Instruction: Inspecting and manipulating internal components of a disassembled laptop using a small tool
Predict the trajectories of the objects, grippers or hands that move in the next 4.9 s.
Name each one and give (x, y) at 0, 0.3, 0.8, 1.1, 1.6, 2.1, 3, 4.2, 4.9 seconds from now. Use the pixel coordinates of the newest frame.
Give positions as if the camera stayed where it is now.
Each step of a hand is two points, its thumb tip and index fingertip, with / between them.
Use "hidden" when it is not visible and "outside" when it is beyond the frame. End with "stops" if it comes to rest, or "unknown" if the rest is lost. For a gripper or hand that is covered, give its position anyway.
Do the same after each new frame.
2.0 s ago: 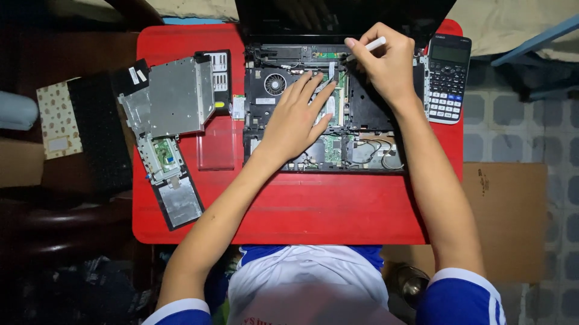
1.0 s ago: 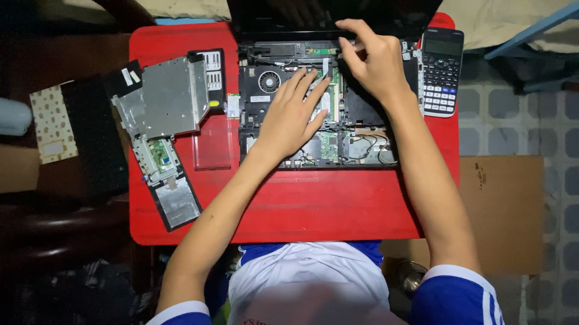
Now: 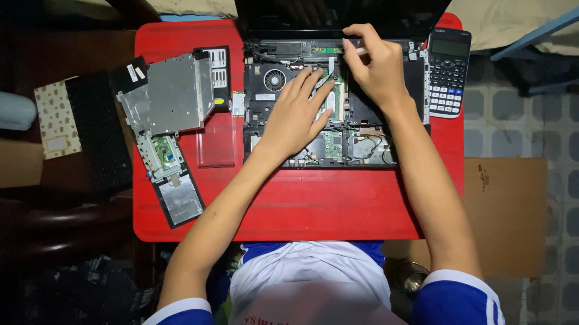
right hand: (345, 43)/(346, 34) (352, 52)/(343, 31) (364, 28)/(368, 12) (364, 30)/(367, 13) (352, 34)/(355, 26) (357, 38)/(356, 22) (352, 36)/(356, 28) (358, 37)/(357, 21) (361, 34)/(358, 22)

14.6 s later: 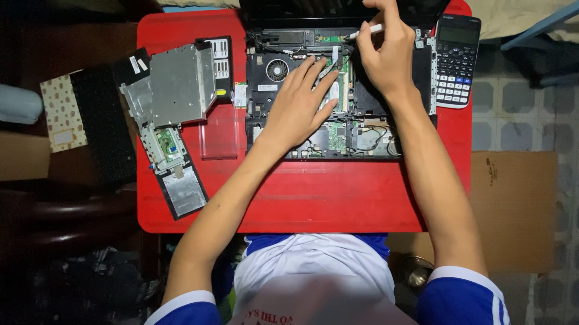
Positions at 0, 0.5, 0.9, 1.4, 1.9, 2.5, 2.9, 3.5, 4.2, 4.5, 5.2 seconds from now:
left hand: (337, 99)/(336, 71) (336, 100)/(335, 70) (336, 100)/(335, 71) (336, 99)/(335, 71) (336, 99)/(335, 71) (336, 99)/(332, 68) (335, 96)/(333, 67) (335, 96)/(340, 67) (406, 156)/(421, 146) (408, 167)/(418, 161) (374, 119)/(386, 97)
right hand: (366, 23)/(366, 7) (366, 22)/(366, 8) (366, 21)/(365, 7) (366, 21)/(364, 7) (366, 22)/(365, 8) (366, 23)/(365, 8) (369, 22)/(368, 7) (366, 22)/(366, 10) (361, 22)/(369, 29) stops

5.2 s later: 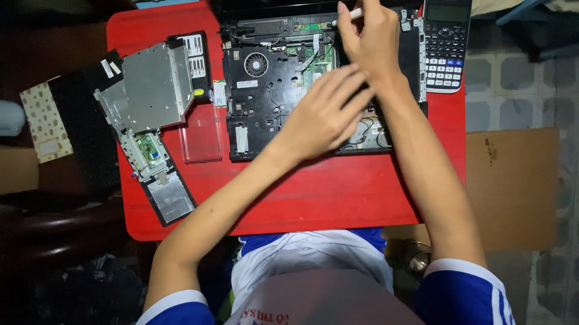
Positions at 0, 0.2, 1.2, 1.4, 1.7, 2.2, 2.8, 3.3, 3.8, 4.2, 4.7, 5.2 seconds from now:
left hand: (360, 111)/(371, 88) (323, 78)/(327, 58) (308, 83)/(308, 57) stops
right hand: (342, 5)/(348, 10) (342, 10)/(350, 14) (341, 5)/(347, 9) (344, 6)/(347, 10) (347, 14)/(354, 15) (347, 1)/(350, 5) (351, 10)/(357, 17) (340, 5)/(347, 14) (349, 3)/(355, 16) (347, 4)/(350, 11) (348, 7)/(352, 14) (348, 7)/(352, 15)

